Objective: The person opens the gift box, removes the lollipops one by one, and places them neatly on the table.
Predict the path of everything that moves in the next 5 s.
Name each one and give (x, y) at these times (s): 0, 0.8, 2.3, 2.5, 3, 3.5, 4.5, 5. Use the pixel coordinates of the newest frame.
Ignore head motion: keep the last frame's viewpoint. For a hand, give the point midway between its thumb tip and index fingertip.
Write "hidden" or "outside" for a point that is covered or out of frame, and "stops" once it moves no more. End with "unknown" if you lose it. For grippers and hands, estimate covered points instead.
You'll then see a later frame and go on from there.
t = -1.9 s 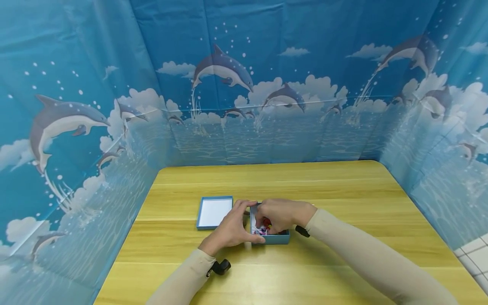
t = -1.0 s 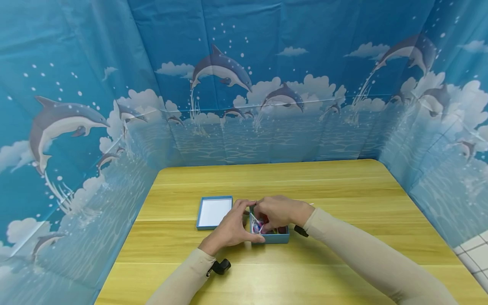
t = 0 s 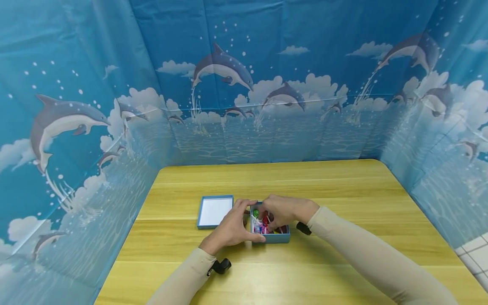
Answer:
red lollipop: (266, 219) (266, 212) (285, 206) (288, 206) (297, 201) (305, 197) (303, 215) (302, 220)
right hand: (270, 227) (269, 222) (288, 210) (291, 209) (300, 203) (310, 199) (309, 217) (309, 223)

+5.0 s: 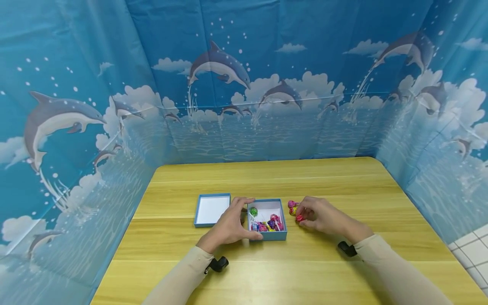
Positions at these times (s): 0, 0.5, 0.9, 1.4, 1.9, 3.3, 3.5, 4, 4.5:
right hand: (306, 220) (303, 223) (300, 222) (303, 221) (302, 221) (297, 213) (293, 211) (278, 214) (265, 222)

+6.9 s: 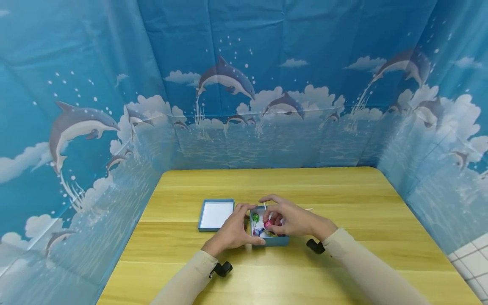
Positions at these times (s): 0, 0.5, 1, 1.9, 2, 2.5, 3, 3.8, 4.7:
pink lollipop: (268, 225) (271, 224) (273, 227) (291, 224) (293, 223) (299, 225) (299, 230) stops
right hand: (274, 227) (273, 224) (278, 229) (294, 226) (297, 226) (305, 227) (304, 232) stops

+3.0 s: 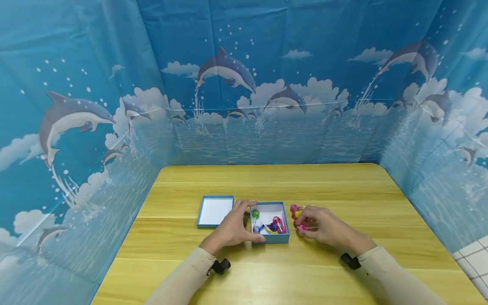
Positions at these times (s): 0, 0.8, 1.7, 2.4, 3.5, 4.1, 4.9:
right hand: (305, 230) (304, 231) (304, 231) (304, 229) (295, 218) (282, 214) (265, 226)

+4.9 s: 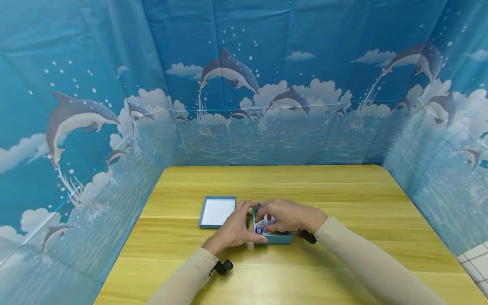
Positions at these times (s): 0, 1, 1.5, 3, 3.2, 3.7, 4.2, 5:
pale blue and red lollipop: (259, 230) (260, 230) (261, 230) (260, 220) (259, 218) (259, 214) (260, 213) (278, 212)
right hand: (267, 227) (267, 233) (267, 234) (266, 222) (266, 220) (265, 215) (267, 214) (285, 214)

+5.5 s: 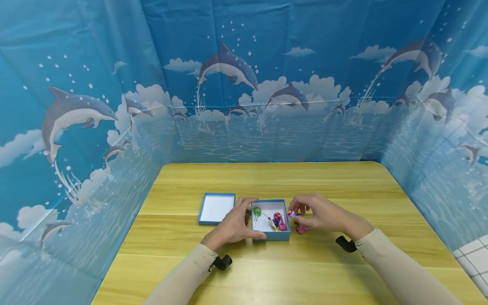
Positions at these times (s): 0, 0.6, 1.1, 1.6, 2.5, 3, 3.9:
pale blue and red lollipop: (292, 213) (301, 225) (304, 231) (303, 235) stops
right hand: (297, 216) (309, 226) (310, 233) (308, 236) (310, 237) (308, 236) (296, 224)

